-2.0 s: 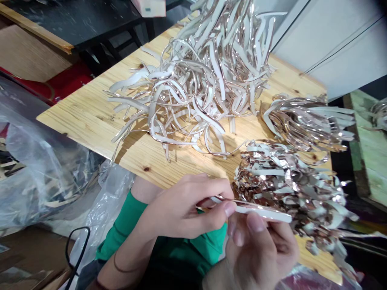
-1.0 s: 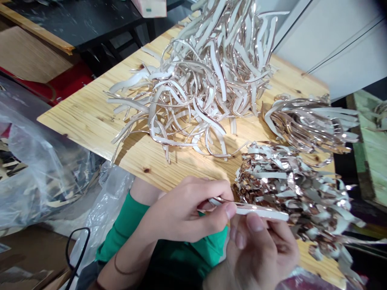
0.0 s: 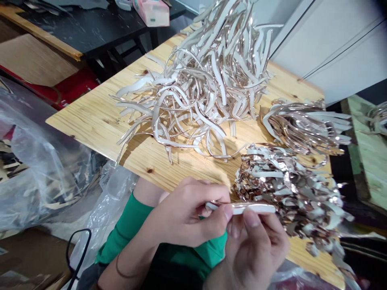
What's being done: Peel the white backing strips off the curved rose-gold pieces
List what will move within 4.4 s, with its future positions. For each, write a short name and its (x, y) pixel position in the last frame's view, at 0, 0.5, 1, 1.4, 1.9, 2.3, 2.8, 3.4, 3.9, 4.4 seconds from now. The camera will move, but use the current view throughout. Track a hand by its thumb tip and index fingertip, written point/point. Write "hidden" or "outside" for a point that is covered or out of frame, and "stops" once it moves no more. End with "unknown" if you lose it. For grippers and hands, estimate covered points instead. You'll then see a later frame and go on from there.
curved rose-gold strip with white backing: (231, 207) (216, 220) (218, 242) (222, 251) (229, 250) (227, 253) (223, 239) (224, 235) (229, 243) (227, 242)
left hand: (240, 218)/(214, 225) (226, 229)/(199, 231) (255, 255)/(218, 245) (275, 251)/(231, 243) (277, 244)/(232, 243) (270, 246)/(226, 244) (263, 228)/(232, 237) (259, 222)/(228, 231) (268, 235)/(230, 238) (263, 230)/(228, 236)
right hand: (244, 206)/(244, 217) (226, 220)/(223, 221) (228, 234)/(229, 236) (234, 234)/(236, 246) (238, 233)/(238, 244) (235, 244)/(236, 257) (227, 228)/(231, 237) (230, 228)/(230, 232) (234, 233)/(236, 246) (235, 234)/(235, 243)

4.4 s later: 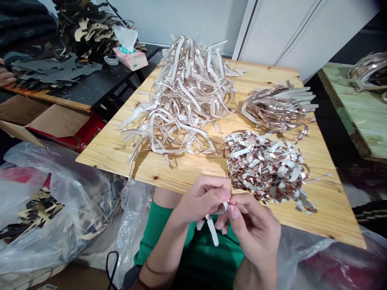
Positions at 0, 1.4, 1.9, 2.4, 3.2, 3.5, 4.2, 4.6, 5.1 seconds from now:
curved rose-gold strip with white backing: (218, 211) (218, 203) (214, 203) (217, 204) (219, 201) (219, 202) (218, 195) (218, 194) (226, 187)
left hand: (237, 193)/(219, 208) (235, 186)/(219, 201) (231, 185)/(215, 200) (234, 190)/(222, 202) (235, 185)/(217, 198) (235, 186)/(220, 199) (231, 179)/(217, 192) (234, 181)/(218, 192) (226, 180)/(217, 194)
right hand: (225, 205)/(224, 211) (223, 201)/(225, 209) (222, 200)/(221, 204) (223, 200)/(225, 210) (224, 198)/(224, 207) (224, 199)/(227, 208) (223, 196)/(223, 201) (223, 195)/(221, 202) (273, 219)/(243, 192)

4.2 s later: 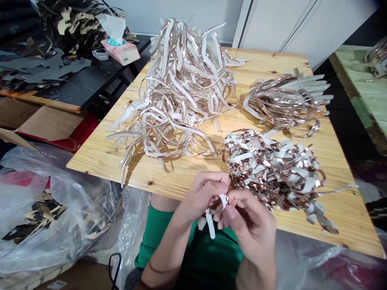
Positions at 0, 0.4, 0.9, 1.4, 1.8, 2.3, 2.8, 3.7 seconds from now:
curved rose-gold strip with white backing: (218, 205) (217, 204) (226, 200) (230, 189) (207, 196) (216, 197) (290, 158) (370, 116)
left hand: (231, 187)/(216, 201) (235, 190)/(217, 202) (225, 192)/(216, 205) (215, 194)/(226, 217) unknown
right hand: (223, 205)/(223, 212) (223, 204)/(221, 213) (283, 247)/(246, 209) (249, 231)/(260, 207) (238, 227)/(227, 223) (272, 224)/(246, 212) outside/(363, 189) (357, 116)/(348, 118)

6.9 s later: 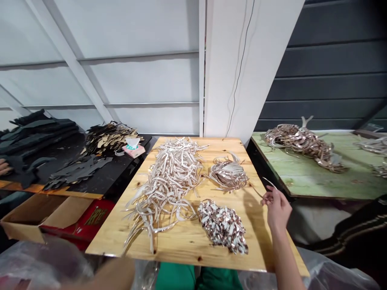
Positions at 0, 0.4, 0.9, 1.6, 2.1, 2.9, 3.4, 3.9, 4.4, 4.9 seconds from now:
curved rose-gold strip with white backing: (266, 187) (221, 224) (185, 231) (167, 240) (158, 241) (172, 247) (185, 239) (185, 243) (177, 241) (182, 238)
right hand: (273, 187)/(266, 190) (229, 245)/(226, 233) (189, 251)/(186, 251) (169, 231)/(167, 239) (171, 241)/(167, 238) (184, 248)/(185, 267) (190, 255)/(194, 269) (196, 236)/(204, 248) (180, 240)/(180, 254) (187, 229)/(185, 250)

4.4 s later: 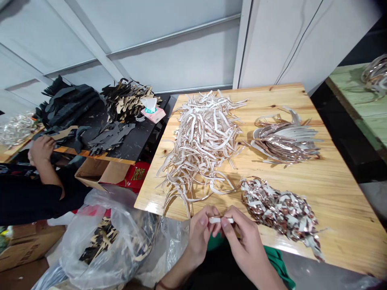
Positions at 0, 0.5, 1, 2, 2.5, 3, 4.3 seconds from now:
curved rose-gold strip with white backing: (218, 220) (224, 220) (239, 219) (235, 230) (244, 241) (246, 245) (267, 241)
left hand: (204, 216)/(208, 230) (218, 207)/(222, 225) (231, 209)/(235, 226) (225, 237)/(237, 243) (241, 230)/(234, 246) (241, 227)/(234, 251) (248, 220)/(250, 236)
right hand: (220, 219)/(222, 233) (232, 214)/(231, 235) (253, 211)/(252, 233) (256, 232)/(254, 229) (262, 243)/(261, 271) (276, 253)/(265, 281) (332, 245)/(322, 274)

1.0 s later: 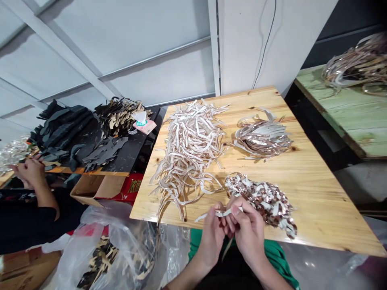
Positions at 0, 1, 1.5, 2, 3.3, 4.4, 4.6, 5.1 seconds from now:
curved rose-gold strip with white backing: (221, 213) (218, 223) (227, 232) (226, 235) (243, 228) (274, 287) outside outside
left hand: (213, 204)/(221, 221) (206, 229)/(221, 235) (221, 222)/(221, 240) (219, 218)/(219, 244) (224, 211)/(231, 227) outside/(271, 288) unknown
right hand: (232, 203)/(233, 225) (235, 223)/(236, 221) (241, 232)/(243, 258) (248, 237)/(244, 265) (290, 222)/(289, 250) (283, 284)/outside outside outside

